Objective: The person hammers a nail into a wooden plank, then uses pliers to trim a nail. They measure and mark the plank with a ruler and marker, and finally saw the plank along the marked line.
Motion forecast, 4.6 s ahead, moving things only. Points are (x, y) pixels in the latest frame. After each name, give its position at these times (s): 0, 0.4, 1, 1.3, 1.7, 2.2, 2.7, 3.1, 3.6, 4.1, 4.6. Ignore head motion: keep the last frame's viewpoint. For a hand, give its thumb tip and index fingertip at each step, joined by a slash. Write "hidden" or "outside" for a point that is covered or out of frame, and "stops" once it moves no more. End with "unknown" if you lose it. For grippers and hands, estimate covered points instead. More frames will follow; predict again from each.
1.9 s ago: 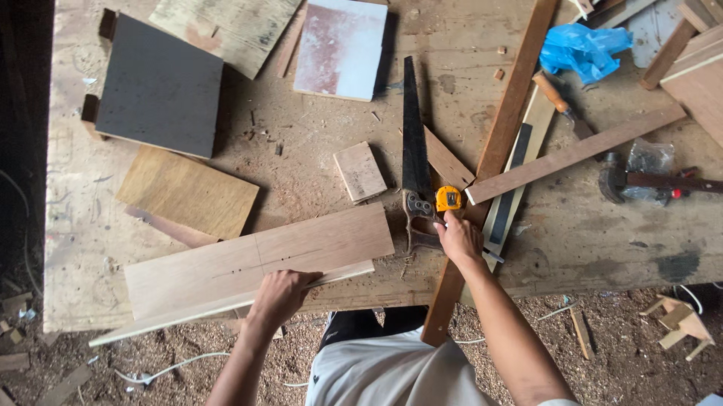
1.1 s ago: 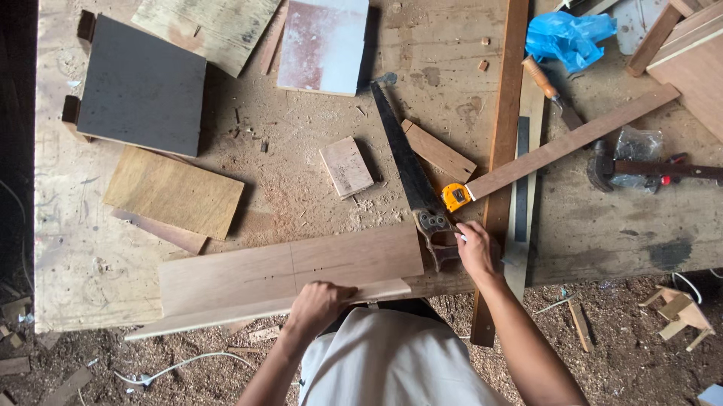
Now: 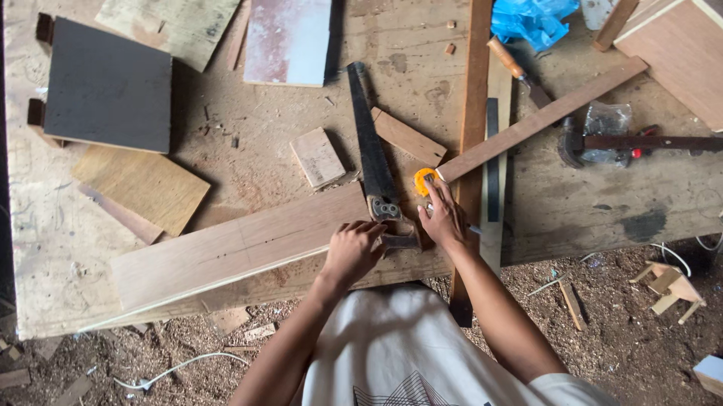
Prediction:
steel ruler: (493, 161) (493, 160) (488, 167) (485, 167) (489, 162) (479, 162) (479, 163) (487, 166) (482, 197) (410, 215) (338, 189)
black marker with white end: (454, 221) (503, 236) (507, 215) (502, 213) (517, 237) (532, 227) (495, 206) (518, 217) (496, 219) (422, 231) (384, 228)
left hand: (384, 246)/(383, 226) (423, 247)/(423, 236) (442, 229)/(442, 213) (443, 229)/(438, 205) (445, 231)/(439, 208) (448, 233)/(442, 211) (449, 233)/(444, 212) (448, 238)/(446, 221) (385, 250)/(388, 237) (337, 230)/(333, 221) (338, 198)/(345, 196)
right hand: (420, 208)/(427, 182) (482, 202)/(497, 197) (493, 210)/(503, 212) (484, 205)/(499, 206) (491, 195)/(504, 194) (497, 209)/(498, 210) (481, 204)/(491, 200) (492, 196)/(494, 199) (483, 216)/(486, 219) (404, 223)/(409, 233) (343, 231)/(342, 221)

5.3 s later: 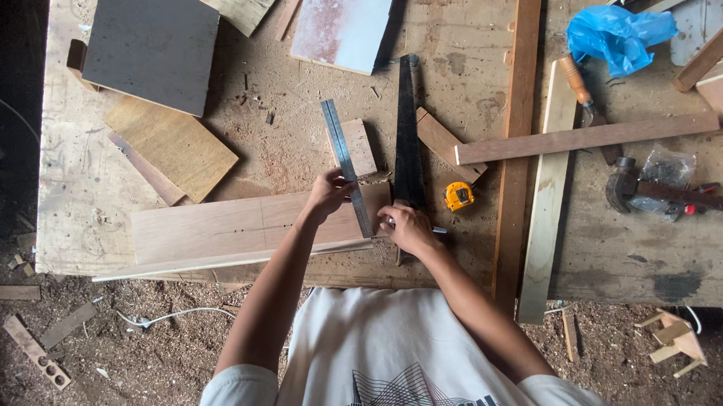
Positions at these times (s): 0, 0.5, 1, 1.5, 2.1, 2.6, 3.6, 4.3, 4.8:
steel ruler: (347, 169) (351, 168) (350, 170) (370, 185) (372, 188) (374, 192) stops
black marker with white end: (416, 226) (413, 227) (401, 216) (397, 225) (413, 231) stops
small pale wood block: (354, 149) (354, 149) (354, 149) (354, 149) (354, 149) (354, 149) (351, 128) (348, 113) (335, 103)
left hand: (354, 186)/(354, 179) (351, 187)/(354, 180) (355, 186)/(356, 177) (370, 202)/(369, 197) (374, 203)/(369, 199) (375, 209)/(357, 204) (375, 210)/(370, 171) (342, 176)/(361, 145) (334, 168)/(327, 142)
right hand: (382, 224)/(381, 214) (387, 220)/(385, 217) (388, 206)/(388, 200) (375, 227)/(383, 225) (375, 234)/(385, 226) (376, 237)/(388, 231) (374, 237)/(386, 221) stops

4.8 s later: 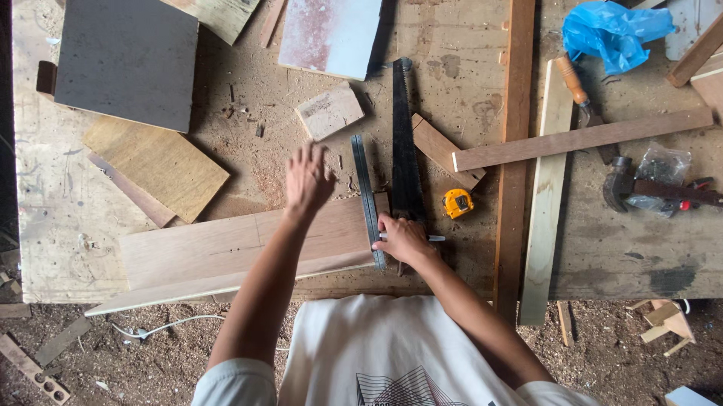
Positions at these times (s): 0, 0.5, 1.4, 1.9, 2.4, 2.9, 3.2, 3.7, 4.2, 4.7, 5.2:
steel ruler: (368, 202) (367, 199) (368, 198) (369, 197) (367, 197) (365, 198) (365, 198) (365, 198) (365, 198) (365, 198) (362, 189)
black marker with white end: (412, 237) (412, 235) (412, 233) (413, 232) (410, 233) (402, 215) (390, 207) (398, 196) (435, 170) (398, 207) (378, 209)
white marker cap: hidden hidden hidden hidden hidden hidden hidden (371, 216) (346, 226) (335, 222) (335, 222)
left hand: (329, 173)/(320, 147) (369, 216)/(372, 183) (368, 218)/(369, 180) (357, 207)/(353, 175) (340, 210)/(336, 186) (349, 209)/(349, 194) (375, 220)/(383, 210) (373, 223)/(367, 224) (347, 232)/(347, 237) (337, 213)/(332, 203) (354, 176)/(347, 178)
right hand: (374, 246)/(383, 228) (373, 245)/(383, 224) (372, 245)/(383, 224) (373, 244)/(383, 224) (374, 240)/(382, 222) (384, 210)/(386, 215) (385, 184)/(381, 202) (382, 189)/(380, 202) (416, 161)/(408, 178) (387, 204)/(382, 196) (369, 212)/(372, 199)

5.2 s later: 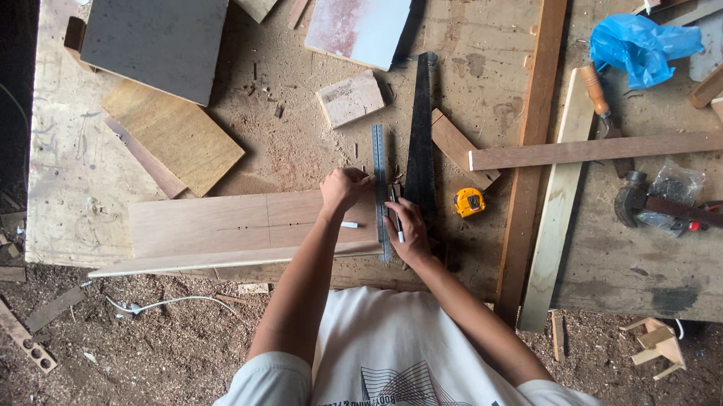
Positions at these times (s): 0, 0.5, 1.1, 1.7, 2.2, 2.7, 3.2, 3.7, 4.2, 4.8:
left hand: (374, 179)/(365, 180) (375, 180)/(372, 181) (375, 181)/(372, 182) (376, 182)/(371, 184) (376, 183)/(371, 184) (374, 182)/(371, 183) (375, 182)/(370, 183) (374, 182)/(370, 183) (309, 173)/(307, 175) (349, 172)/(348, 175)
right hand: (387, 217)/(391, 204) (384, 218)/(385, 206) (384, 218)/(385, 205) (384, 219)/(385, 206) (387, 223)/(385, 207) (391, 231)/(385, 206) (390, 231)/(384, 207) (391, 223)/(384, 206) (395, 216)/(393, 202) (389, 223)/(384, 212)

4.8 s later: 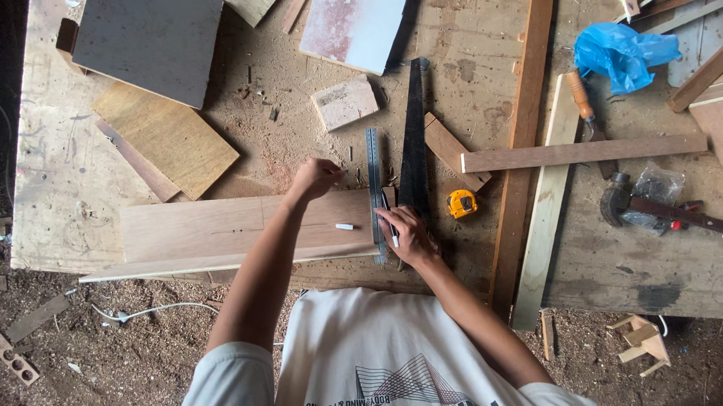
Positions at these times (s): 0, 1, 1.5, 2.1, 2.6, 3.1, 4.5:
black marker with white end: (390, 220) (369, 202) (346, 189) (343, 191) (344, 192) (351, 190) (359, 204)
left hand: (342, 173)/(340, 175) (375, 211)/(379, 190) (353, 191)/(352, 181) (347, 195)/(346, 187) (348, 192)/(348, 187) (359, 191)/(358, 188) (365, 210)/(363, 207)
right hand: (383, 222)/(378, 210) (377, 210)/(377, 183) (377, 210)/(383, 184) (376, 238)/(379, 188) stops

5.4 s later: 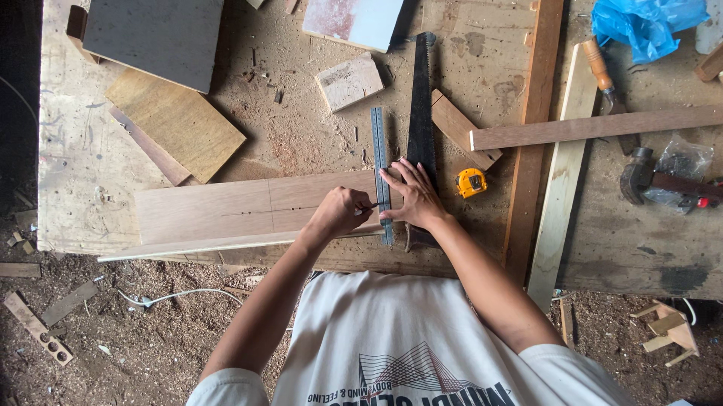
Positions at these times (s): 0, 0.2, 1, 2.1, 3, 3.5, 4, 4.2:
black marker with white end: (364, 206) (363, 209) (363, 211) (364, 215) (349, 187) (348, 189) (351, 184) (354, 181)
white marker cap: (350, 212) (350, 212) (350, 212) (350, 212) (350, 212) (350, 212) (357, 211) (372, 199)
left hand: (370, 211)/(367, 208) (370, 213)/(367, 209) (368, 212)/(367, 210) (374, 223)/(368, 219) (344, 203)/(352, 200) (346, 207)/(350, 205) (361, 209)/(356, 196) (374, 217)/(364, 195)
right hand: (379, 222)/(381, 170) (379, 221)/(381, 170) (385, 229)/(380, 172) (385, 230)/(382, 170) (379, 206)/(394, 165) (384, 195)/(396, 168) (368, 214)/(363, 209) (379, 199)/(380, 196)

